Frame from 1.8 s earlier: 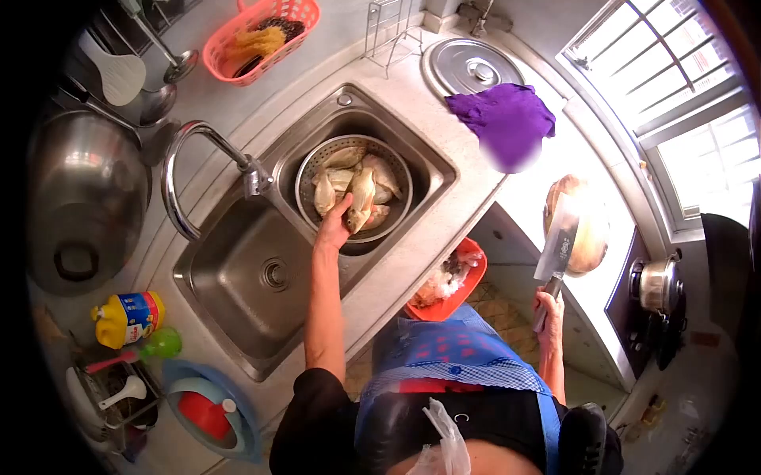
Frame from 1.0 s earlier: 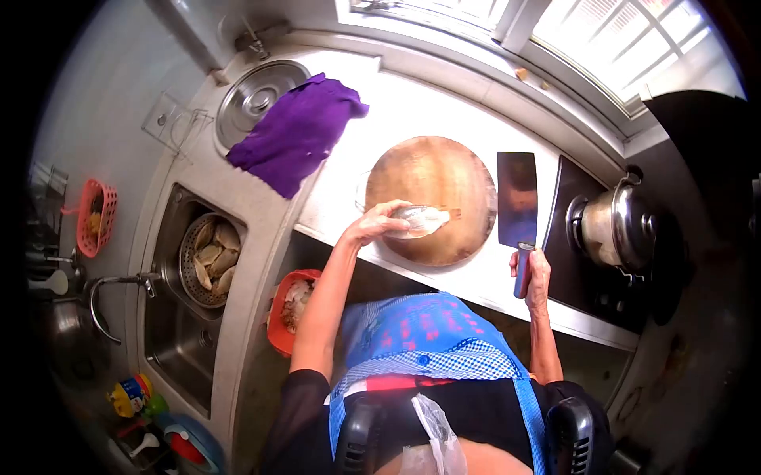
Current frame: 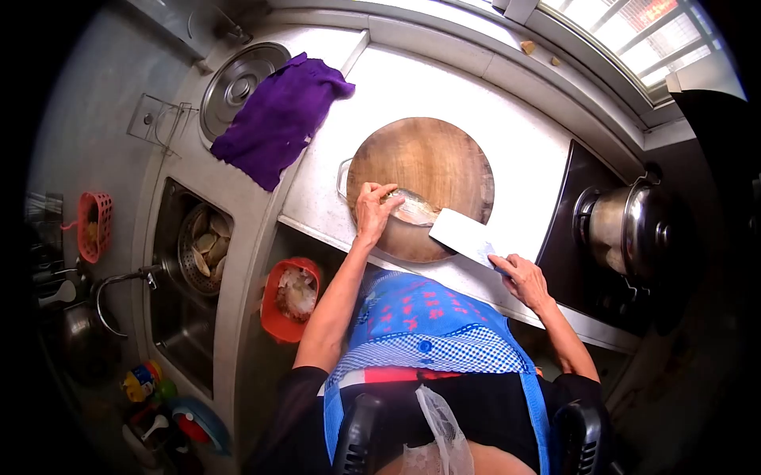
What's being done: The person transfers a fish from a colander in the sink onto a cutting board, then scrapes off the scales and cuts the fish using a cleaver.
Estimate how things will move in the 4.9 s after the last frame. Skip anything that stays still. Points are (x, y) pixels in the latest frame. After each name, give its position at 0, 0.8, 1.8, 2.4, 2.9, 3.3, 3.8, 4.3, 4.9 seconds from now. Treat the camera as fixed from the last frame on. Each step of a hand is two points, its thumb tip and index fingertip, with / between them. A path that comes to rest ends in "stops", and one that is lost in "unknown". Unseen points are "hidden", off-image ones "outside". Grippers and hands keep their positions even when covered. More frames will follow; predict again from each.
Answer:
small silver fish: (411, 208) (406, 209) (399, 209) (402, 204) (401, 197) (402, 197) (416, 199) (411, 198) (417, 190)
steel cleaver: (466, 237) (454, 224) (448, 213) (453, 201) (441, 178) (451, 198) (445, 249) (457, 202) (459, 180)
left hand: (402, 200)/(393, 187) (398, 202)/(393, 190) (388, 209)/(385, 196) (388, 207)/(386, 195) (399, 210)/(384, 193) (381, 203)/(387, 182) (396, 191)/(392, 178) (400, 188)/(394, 175) (403, 191)/(398, 177)
right hand: (509, 278)/(492, 256) (495, 260)/(479, 242) (491, 239)/(468, 220) (498, 224)/(474, 208) (488, 202)/(464, 184) (501, 225)/(476, 205) (494, 278)/(472, 253) (499, 236)/(479, 214) (504, 213)/(484, 191)

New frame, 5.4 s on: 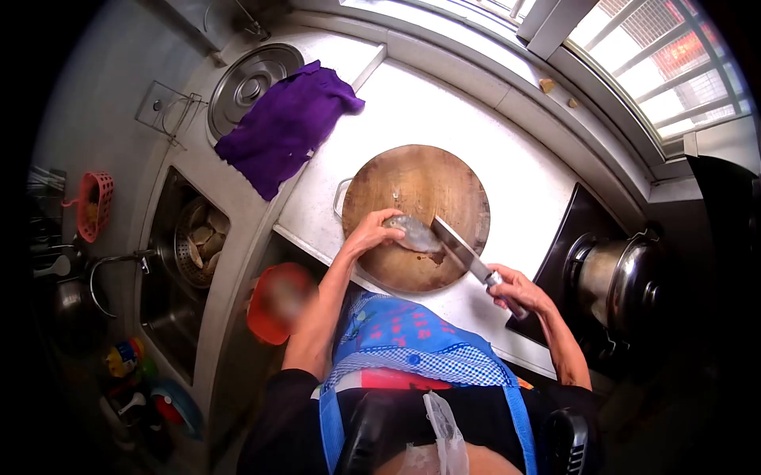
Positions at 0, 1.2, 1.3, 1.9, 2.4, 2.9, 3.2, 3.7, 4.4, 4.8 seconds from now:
small silver fish: (414, 234) (408, 251) (407, 252) (406, 249) (407, 247) (407, 245) (411, 246) (408, 242) (396, 241) (406, 247)
steel cleaver: (461, 249) (442, 248) (443, 248) (440, 244) (447, 242) (452, 272) (456, 269) (453, 271) (439, 259) (444, 263)
left hand: (403, 231)/(403, 217) (409, 249)/(389, 214) (409, 249)/(389, 215) (409, 250)/(387, 216) (409, 249)/(388, 216) (401, 244)/(389, 218) (399, 240)/(394, 217) (398, 235)/(400, 218) (394, 229)/(397, 219) (387, 231)/(396, 219)
right hand: (491, 293)/(479, 270) (476, 291)/(460, 264) (475, 290)/(459, 263) (473, 287)/(456, 258) (477, 285)/(461, 256) (482, 314)/(469, 291) (488, 313)/(473, 291) (484, 310)/(465, 291) (476, 298)/(454, 281) (465, 311)/(458, 282)

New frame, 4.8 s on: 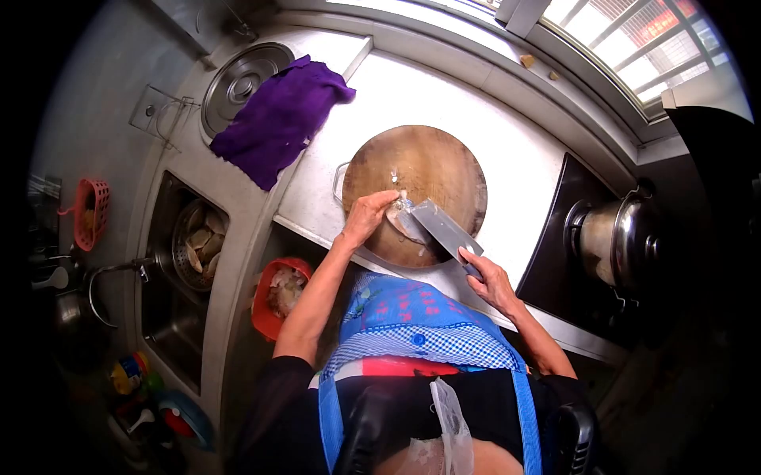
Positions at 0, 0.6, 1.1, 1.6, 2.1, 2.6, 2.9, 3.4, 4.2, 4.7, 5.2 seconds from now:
small silver fish: (407, 221) (419, 215) (410, 210) (406, 208) (402, 206) (396, 199) (395, 202) (394, 201) (401, 214) (392, 217) (401, 219)
steel cleaver: (446, 232) (474, 235) (465, 242) (452, 229) (444, 231) (436, 215) (440, 219) (440, 218) (451, 233) (433, 230) (450, 243)
left hand: (387, 207)/(395, 195) (401, 218)/(412, 201) (399, 210)/(393, 188) (400, 209)/(394, 187) (388, 199)/(389, 187) (387, 200)/(390, 189) (385, 198)/(391, 188) (383, 199)/(390, 189) (394, 201)/(397, 193) stops
right hand: (472, 279)/(462, 249) (493, 283)/(490, 251) (502, 277)/(480, 259) (489, 259)/(468, 244) (487, 264)/(462, 246) (484, 246)/(456, 234) (484, 248)/(456, 234) (483, 249)/(454, 234) (490, 264)/(464, 250) (472, 263)/(446, 246) (488, 278)/(462, 262)

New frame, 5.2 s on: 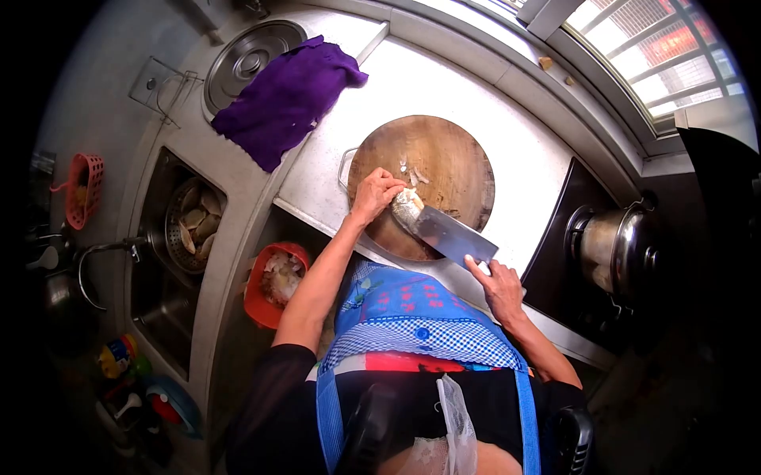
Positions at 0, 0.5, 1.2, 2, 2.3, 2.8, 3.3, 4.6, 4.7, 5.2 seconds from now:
small silver fish: (407, 209) (406, 209) (412, 206) (402, 194) (418, 195) (414, 216) (410, 221) (420, 217) stops
steel cleaver: (455, 237) (450, 233) (462, 227) (450, 194) (451, 187) (461, 204) (429, 191) (465, 229) (465, 232) (450, 250)
left hand: (402, 188)/(403, 184) (401, 190)/(402, 186) (401, 193)/(401, 188) (411, 205)/(399, 186) (416, 206)/(401, 188) (403, 219)/(398, 212) (404, 227)/(395, 219) (406, 235)/(401, 210) (406, 238)/(406, 210) (404, 238)/(409, 211)
right hand: (491, 276)/(467, 257) (478, 282)/(465, 254) (494, 266)/(476, 242) (490, 228)/(469, 206) (474, 235)/(471, 202) (470, 247)/(472, 229) (441, 228)/(446, 212) (479, 266)/(477, 257) (481, 271)/(481, 261) (471, 290)/(472, 271)

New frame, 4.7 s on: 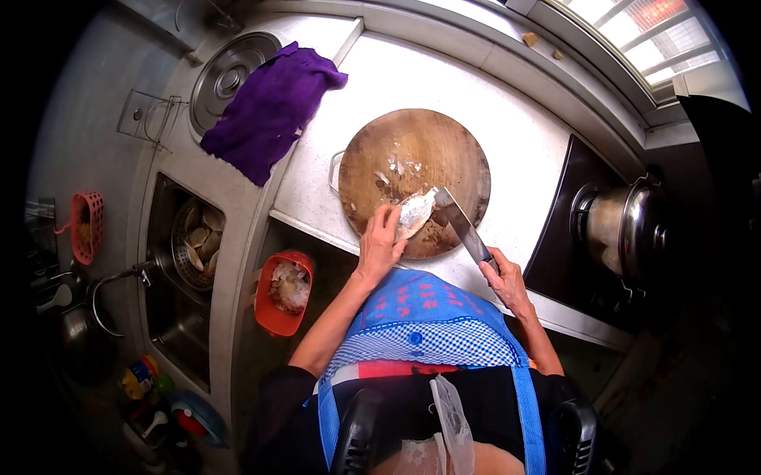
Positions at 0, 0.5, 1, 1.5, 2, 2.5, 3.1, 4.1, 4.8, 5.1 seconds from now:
small silver fish: (415, 214) (417, 211) (418, 210) (417, 209) (421, 202) (421, 210) (420, 207) (417, 229) stops
steel cleaver: (461, 224) (447, 244) (448, 249) (445, 241) (424, 224) (467, 241) (456, 219) (459, 250) (457, 250) (451, 250)
left hand: (400, 236)/(397, 208) (399, 237)/(400, 208) (399, 236)/(400, 208) (401, 237)/(399, 208) (421, 234)/(405, 208) (406, 227)/(404, 209) (407, 215)/(416, 185) (410, 234)/(413, 227) stops
right hand: (481, 264)/(481, 253) (471, 284)/(472, 265) (467, 292)/(469, 271) (467, 286)/(469, 266) (453, 266)/(454, 247) (482, 275)/(478, 271) (474, 251)/(470, 245) (490, 289)/(487, 276) stops

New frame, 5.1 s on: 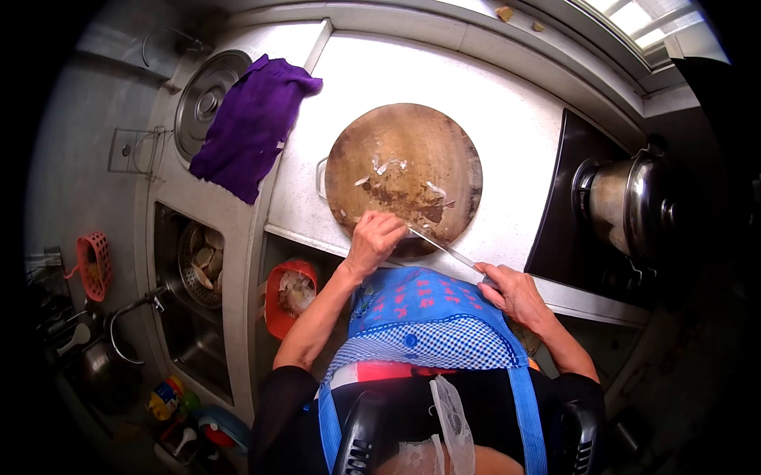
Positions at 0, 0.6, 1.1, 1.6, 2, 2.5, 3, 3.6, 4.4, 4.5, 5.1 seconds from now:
small silver fish: (407, 230) (405, 231) (407, 231) (407, 233) (399, 211) (395, 208) (398, 207) (400, 198) (391, 197) (392, 194) (397, 197)
steel cleaver: (442, 247) (442, 249) (438, 249) (449, 245) (449, 212) (427, 235) (432, 239) (428, 230) (449, 240) (445, 239) (437, 224)
left hand: (401, 236)/(404, 230) (393, 239)/(401, 232) (398, 239)/(401, 236) (395, 244)/(403, 238) (394, 206)/(390, 196) (391, 225)/(381, 204) (404, 225)/(385, 201) (398, 220)/(388, 198) (410, 219)/(389, 198) (408, 217)/(392, 195) (396, 205)/(389, 197)
right hand: (482, 287)/(481, 267) (479, 289)/(478, 274) (476, 292)/(476, 271) (476, 278)/(476, 267) (475, 252)/(476, 240) (466, 276)/(463, 255) (475, 270)/(460, 251) (468, 266)/(456, 242) (469, 271)/(466, 261) (467, 273)/(465, 262) (459, 259)/(451, 251)

